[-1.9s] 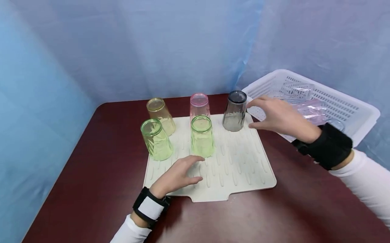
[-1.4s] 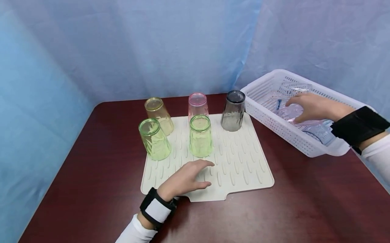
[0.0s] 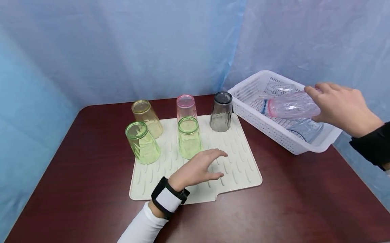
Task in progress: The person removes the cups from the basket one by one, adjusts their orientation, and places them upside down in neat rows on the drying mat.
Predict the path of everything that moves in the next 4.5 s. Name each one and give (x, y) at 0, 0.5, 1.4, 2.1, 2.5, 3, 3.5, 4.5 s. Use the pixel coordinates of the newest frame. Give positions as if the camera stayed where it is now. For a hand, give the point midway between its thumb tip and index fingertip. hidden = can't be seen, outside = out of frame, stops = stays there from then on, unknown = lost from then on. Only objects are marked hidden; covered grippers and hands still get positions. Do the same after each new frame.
pink translucent cup: (294, 107) (264, 126) (233, 144) (228, 148) (224, 131) stops
left hand: (226, 164) (234, 136) (223, 142) (222, 146) (213, 140) (195, 152) (191, 156) (190, 157)
right hand: (311, 106) (281, 123) (241, 143) (225, 145) (224, 132) (225, 127) (226, 127) (240, 124)

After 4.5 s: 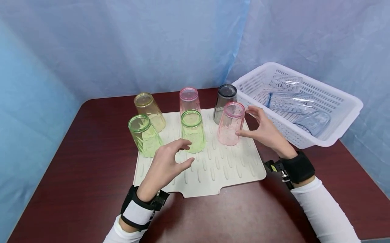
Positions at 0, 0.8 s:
right hand: (245, 119) (283, 81)

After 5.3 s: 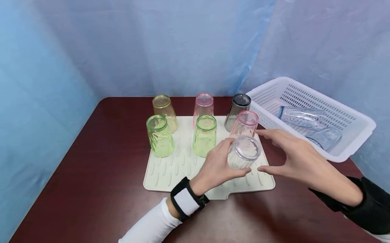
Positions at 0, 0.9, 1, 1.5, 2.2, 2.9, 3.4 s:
clear colorless cup: (243, 153) (157, 157) (154, 157) (153, 159) (153, 160) stops
left hand: (245, 155) (160, 152) (157, 153) (155, 155) (155, 155) (146, 139) (205, 144)
right hand: (259, 152) (258, 169) (257, 171) (259, 172) (260, 173) (285, 144) (300, 105)

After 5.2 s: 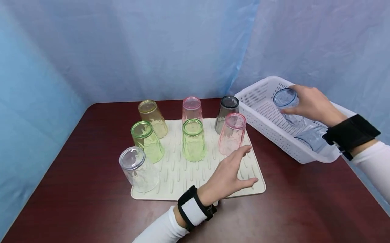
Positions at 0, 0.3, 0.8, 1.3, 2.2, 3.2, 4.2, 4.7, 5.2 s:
blue translucent cup: hidden (294, 105) (268, 145) (243, 160) (192, 165) stops

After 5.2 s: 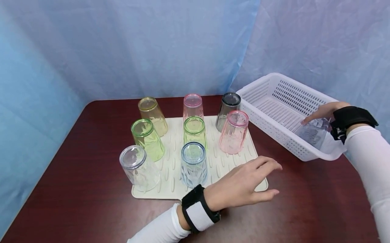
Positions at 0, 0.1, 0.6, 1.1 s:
blue translucent cup: (315, 132) (315, 132) (314, 128) (314, 120)

